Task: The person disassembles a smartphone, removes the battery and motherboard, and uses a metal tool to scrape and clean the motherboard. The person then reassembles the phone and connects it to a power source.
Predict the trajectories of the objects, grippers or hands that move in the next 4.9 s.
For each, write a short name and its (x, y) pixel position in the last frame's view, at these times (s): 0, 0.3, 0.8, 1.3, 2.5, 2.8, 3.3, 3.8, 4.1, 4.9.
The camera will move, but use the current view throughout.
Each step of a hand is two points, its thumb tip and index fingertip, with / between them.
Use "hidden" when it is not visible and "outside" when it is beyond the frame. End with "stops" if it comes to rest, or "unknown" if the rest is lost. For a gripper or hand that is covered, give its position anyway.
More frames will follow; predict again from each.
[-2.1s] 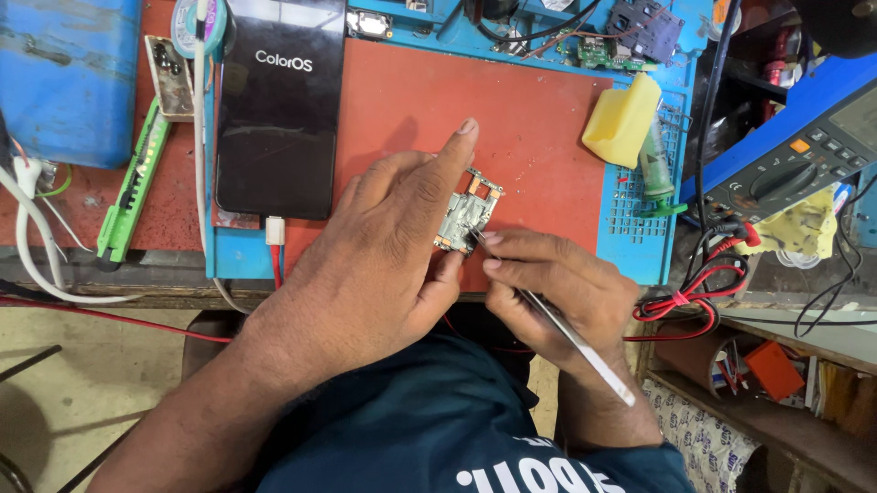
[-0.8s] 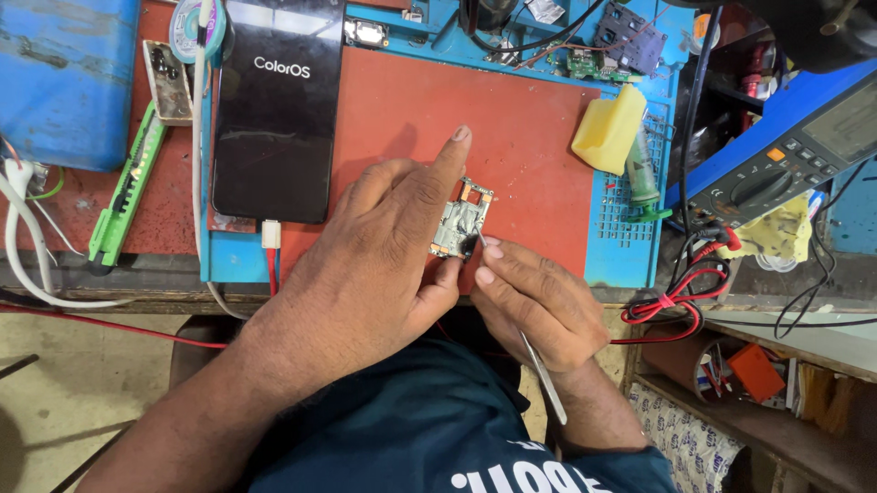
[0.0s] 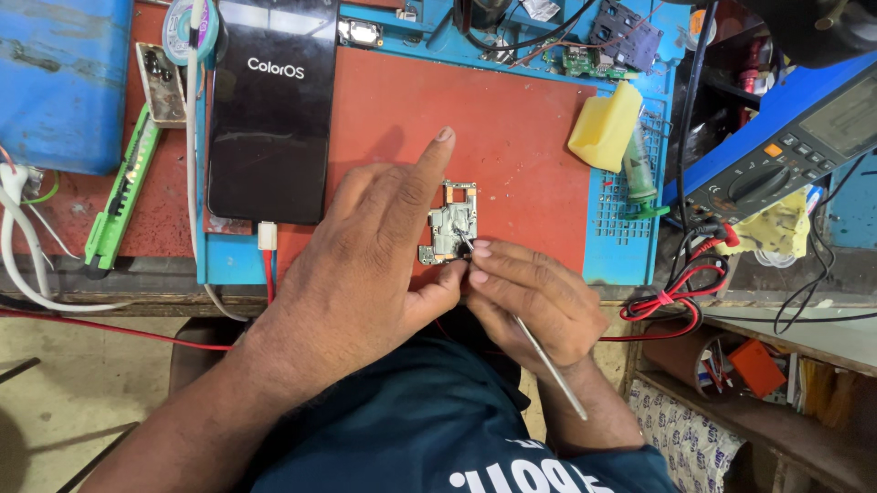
small phone motherboard: (451, 225) (449, 226) (449, 232) (453, 236) (441, 245) (453, 239) (469, 240) stops
metal tweezers: (523, 327) (518, 329) (537, 317) (578, 202) (570, 166) (570, 166) (583, 168) (601, 249) (592, 228) (588, 222)
left hand: (459, 277)/(440, 134) (459, 279)/(443, 136) (458, 280)/(446, 139) (466, 282)/(449, 138) (446, 288)/(455, 141) (465, 285)/(449, 138) (456, 290)/(473, 153) (448, 275)/(452, 148) (455, 277)/(454, 147) (463, 286)/(453, 152)
right hand: (461, 275)/(481, 271) (461, 271)/(478, 271) (492, 260)/(504, 258) (576, 211)/(588, 185) (546, 187)/(558, 184) (715, 158)/(720, 140) (586, 194)/(606, 172) (557, 248)/(583, 229) (535, 229)/(567, 211) (535, 224)/(563, 206)

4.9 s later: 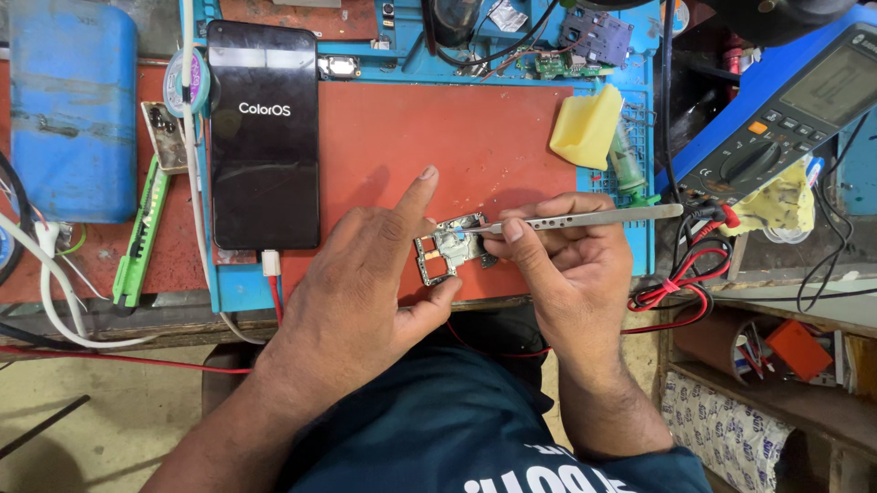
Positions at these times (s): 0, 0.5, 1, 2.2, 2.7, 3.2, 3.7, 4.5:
small phone motherboard: (454, 248) (453, 248) (457, 249) (449, 235) (447, 238) (455, 240) (455, 239) (446, 230)
metal tweezers: (569, 220) (568, 219) (669, 216) (535, 272) (522, 270) (526, 275) (524, 276) (504, 285)
left hand: (454, 293)/(426, 169) (455, 292)/(426, 169) (453, 284)/(432, 182) (436, 255)/(451, 197) (436, 258)/(454, 198) (438, 265)/(456, 198) (439, 266)/(454, 197) (428, 257)/(439, 184)
right hand: (519, 228)/(544, 208) (516, 228)/(542, 211) (591, 238)/(600, 218) (522, 282)/(517, 250) (508, 273)/(497, 238) (505, 279)/(500, 257) (509, 273)/(503, 258) (484, 282)/(479, 257)

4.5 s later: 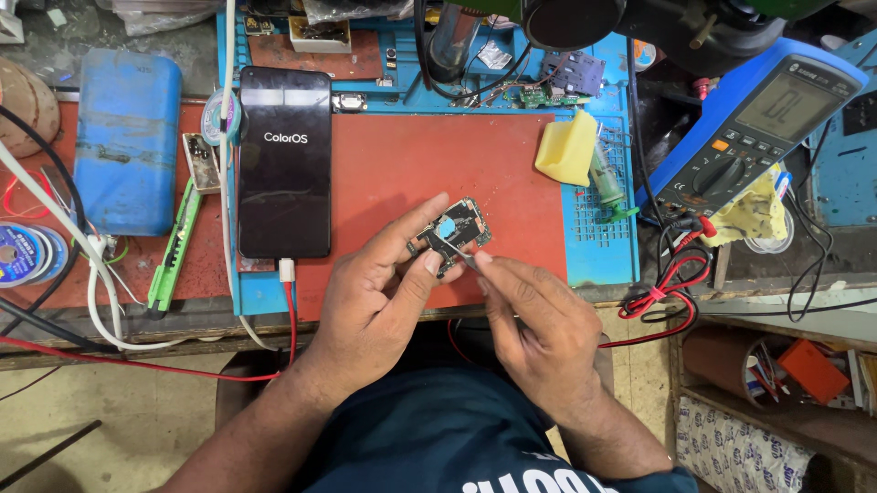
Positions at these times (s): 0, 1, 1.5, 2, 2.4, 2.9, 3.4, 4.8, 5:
small phone motherboard: (451, 236) (451, 239) (442, 237) (433, 240) (454, 230) (457, 244) (458, 245) (445, 227) (447, 227)
metal tweezers: (504, 283) (496, 288) (604, 308) (691, 316) (721, 310) (514, 306) (510, 328) (556, 229) (553, 234)
left hand: (436, 259)/(443, 197) (454, 285)/(447, 198) (448, 278)/(433, 197) (440, 279)/(429, 200) (457, 276)/(443, 203) (458, 283)/(455, 217) (459, 283)/(456, 223) (451, 268)/(440, 197) (453, 266)/(443, 201)
right hand: (487, 283)/(481, 258) (487, 293)/(476, 266) (618, 283)/(609, 258) (770, 287)/(745, 270) (797, 300)/(749, 245) (482, 286)/(486, 258) (475, 275)/(478, 249) (517, 212)/(525, 196) (457, 250)/(484, 222)

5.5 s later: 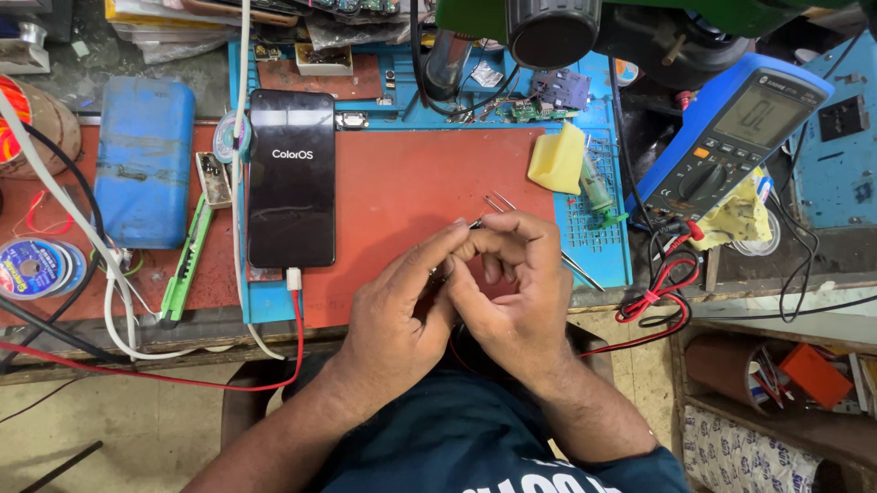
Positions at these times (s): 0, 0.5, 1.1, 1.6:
left hand: (458, 281)/(460, 226) (453, 287)/(456, 224) (448, 278)/(436, 211) (450, 279)/(442, 221)
right hand: (452, 263)/(495, 219) (443, 281)/(487, 248) (770, 228)/(779, 230) (540, 238)/(548, 222)

